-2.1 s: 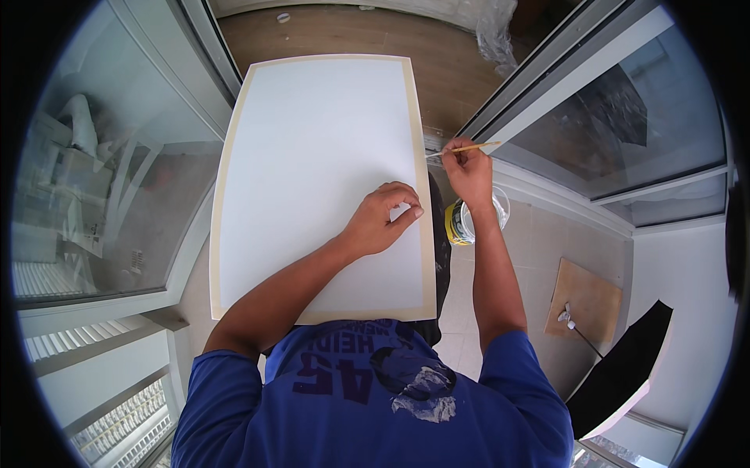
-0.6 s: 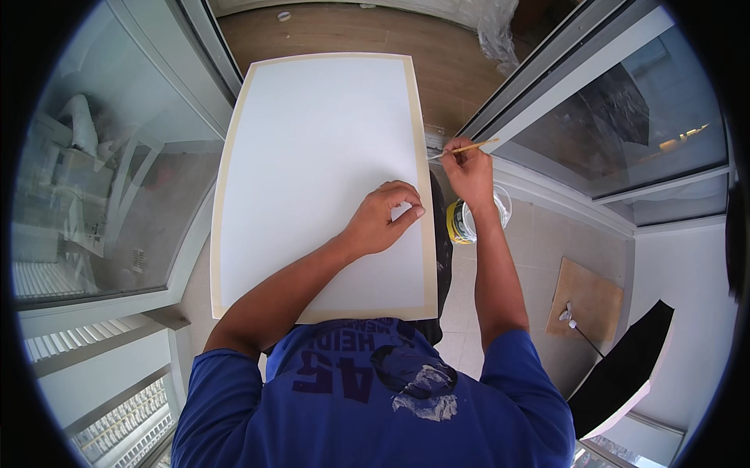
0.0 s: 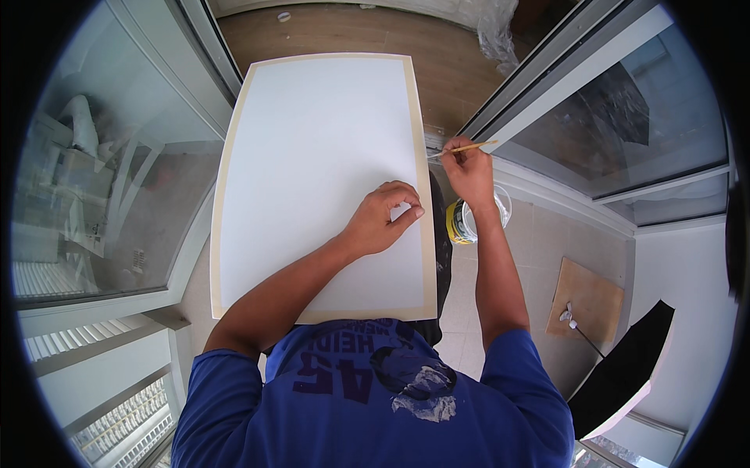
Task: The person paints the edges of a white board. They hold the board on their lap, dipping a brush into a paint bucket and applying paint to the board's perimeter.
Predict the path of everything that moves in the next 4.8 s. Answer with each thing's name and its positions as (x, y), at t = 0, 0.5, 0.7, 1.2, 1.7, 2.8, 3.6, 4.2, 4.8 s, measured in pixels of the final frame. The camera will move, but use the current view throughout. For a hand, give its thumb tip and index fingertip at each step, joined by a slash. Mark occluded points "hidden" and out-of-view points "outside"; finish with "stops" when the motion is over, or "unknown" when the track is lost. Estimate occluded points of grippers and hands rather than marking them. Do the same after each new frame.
thin wooden paintbrush: (462, 149) (463, 139) (462, 139) (463, 141) (462, 148) (446, 150) (453, 180) (502, 230) (487, 217)
white board with taped edges: (322, 180) (322, 180) (322, 180) (323, 179) hidden (347, 169) (332, 163) (322, 168) (351, 165)
right hand: (447, 152)/(449, 151) (447, 146)/(449, 147) (446, 142)/(447, 142) (448, 146)/(449, 145) (447, 151)/(449, 150) (446, 139)/(436, 131) (454, 170)/(448, 156) (497, 220)/(497, 217) (487, 212)/(486, 211)

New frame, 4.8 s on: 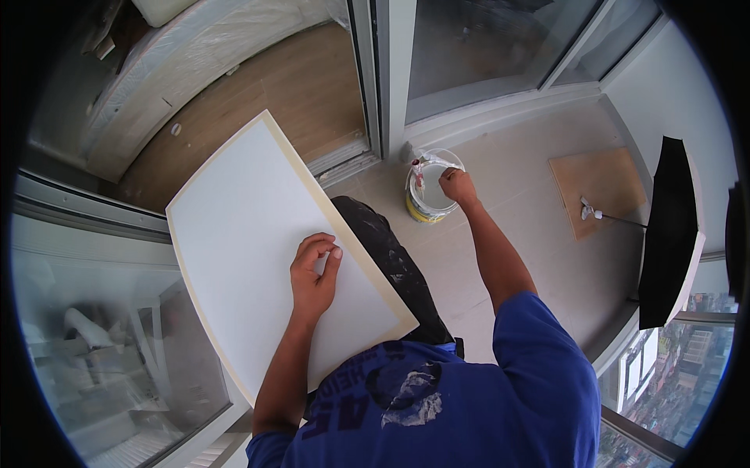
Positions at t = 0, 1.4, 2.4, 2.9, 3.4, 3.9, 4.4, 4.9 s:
thin wooden paintbrush: (446, 178) (466, 177) (435, 183) (440, 176) (472, 195) (484, 193) (438, 178) (373, 166)
white board with taped edges: (270, 248) (274, 246) (272, 241) (269, 246) (273, 247) (266, 252) (266, 255) (262, 262)
right hand: (443, 175)/(442, 174) (455, 182)/(456, 182) (434, 184)/(435, 185) (441, 178)/(439, 178) (466, 199)/(463, 196) (478, 190)/(476, 191) (445, 171)/(436, 171) (381, 158)/(365, 162)

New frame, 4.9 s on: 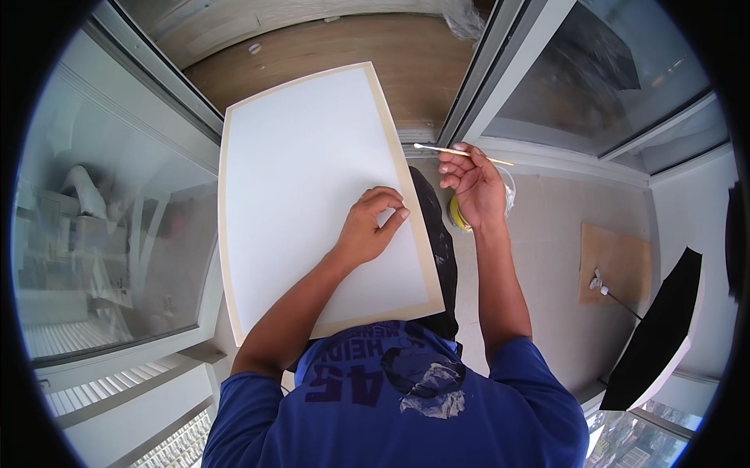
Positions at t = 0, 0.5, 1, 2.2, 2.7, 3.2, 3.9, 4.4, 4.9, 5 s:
thin wooden paintbrush: (463, 153) (462, 144) (441, 143) (436, 139) (436, 138) (438, 139) (439, 144) (438, 141) (434, 136) (433, 136)
right hand: (473, 150)/(458, 146) (448, 140)/(445, 142) (428, 147)/(431, 146) (423, 142)/(426, 143) (424, 142)/(428, 143) (426, 145)/(429, 146) (426, 151)/(429, 150) (428, 149)/(431, 150) (424, 143)/(427, 143) (423, 144)/(425, 144)

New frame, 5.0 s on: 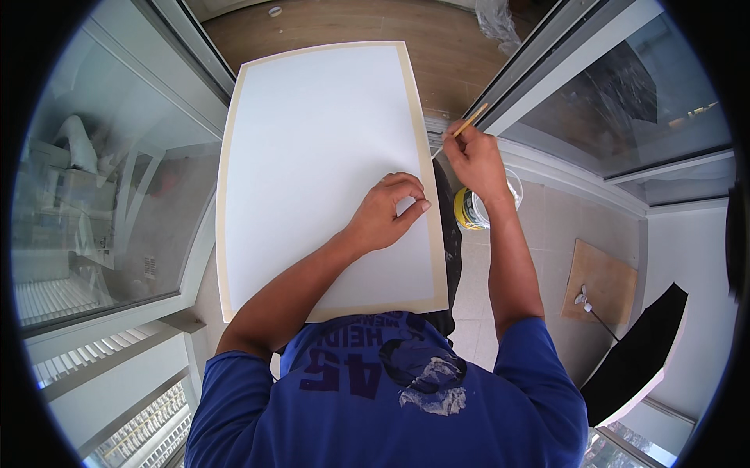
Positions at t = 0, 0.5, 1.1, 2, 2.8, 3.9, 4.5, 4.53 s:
thin wooden paintbrush: (461, 130) (460, 130) (459, 127) (462, 128) (462, 126) (462, 131) (477, 137) (479, 137)
right hand: (450, 137)/(451, 137) (450, 137)/(451, 137) (447, 134)/(449, 134) (450, 133)/(451, 133) (450, 130)/(452, 129) (449, 135)/(451, 135) (464, 135)/(460, 136) (468, 133)/(462, 133)

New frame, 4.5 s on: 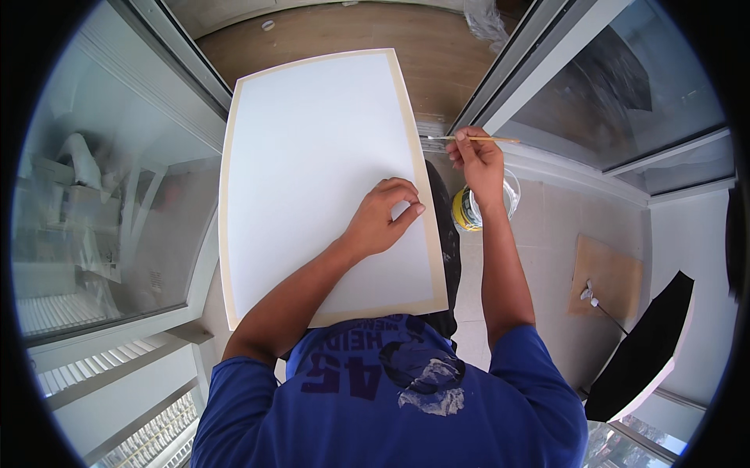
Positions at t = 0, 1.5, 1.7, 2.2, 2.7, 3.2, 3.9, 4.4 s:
thin wooden paintbrush: (469, 138) (449, 175) (454, 179) (468, 193) (473, 193) (498, 220) (517, 229) (486, 202)
white board with taped edges: (322, 178) (330, 177) (331, 178) (329, 179) (322, 182) (319, 190) (347, 189) (355, 169)
left hand: (418, 208)/(412, 204) (412, 207)/(408, 203) (412, 207)/(408, 203) (392, 180)/(389, 179) (319, 142)/(313, 142) (401, 209)/(399, 188) stops
right hand: (457, 134)/(451, 135) (450, 157)/(438, 146) (455, 161)/(445, 149) (463, 185)/(466, 174) (469, 185)/(469, 167) (509, 217)/(499, 204) (513, 221)/(510, 218) (485, 196)/(481, 197)

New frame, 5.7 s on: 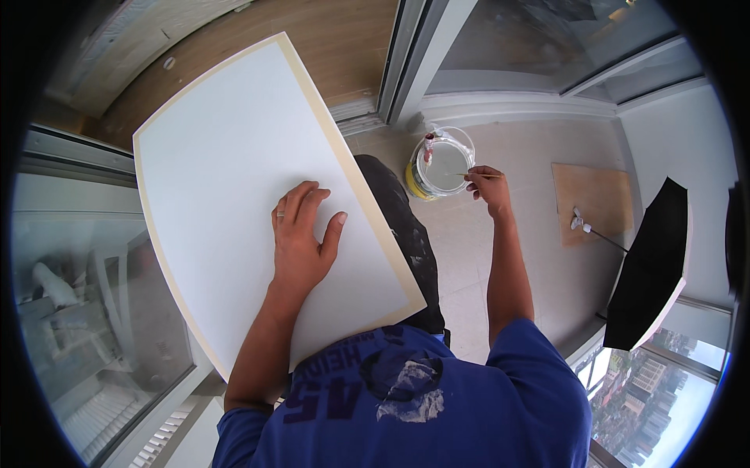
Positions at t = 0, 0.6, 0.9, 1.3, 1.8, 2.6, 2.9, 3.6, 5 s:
thin wooden paintbrush: (478, 175) (486, 193) (497, 199) (446, 169) (415, 158) (407, 155) (408, 156) (406, 153) (405, 159)
white board with taped edges: (259, 190) (256, 193) (251, 197) (249, 198) (245, 203) (245, 205) (245, 206) (245, 206) hidden
right hand: (470, 174)/(466, 171) (478, 191)/(474, 189) (486, 189)/(482, 183) (435, 164)/(429, 159) (395, 158)/(392, 154) (387, 157)/(384, 151) (387, 158)/(385, 153) (385, 154)/(382, 151) (387, 163)/(383, 160)

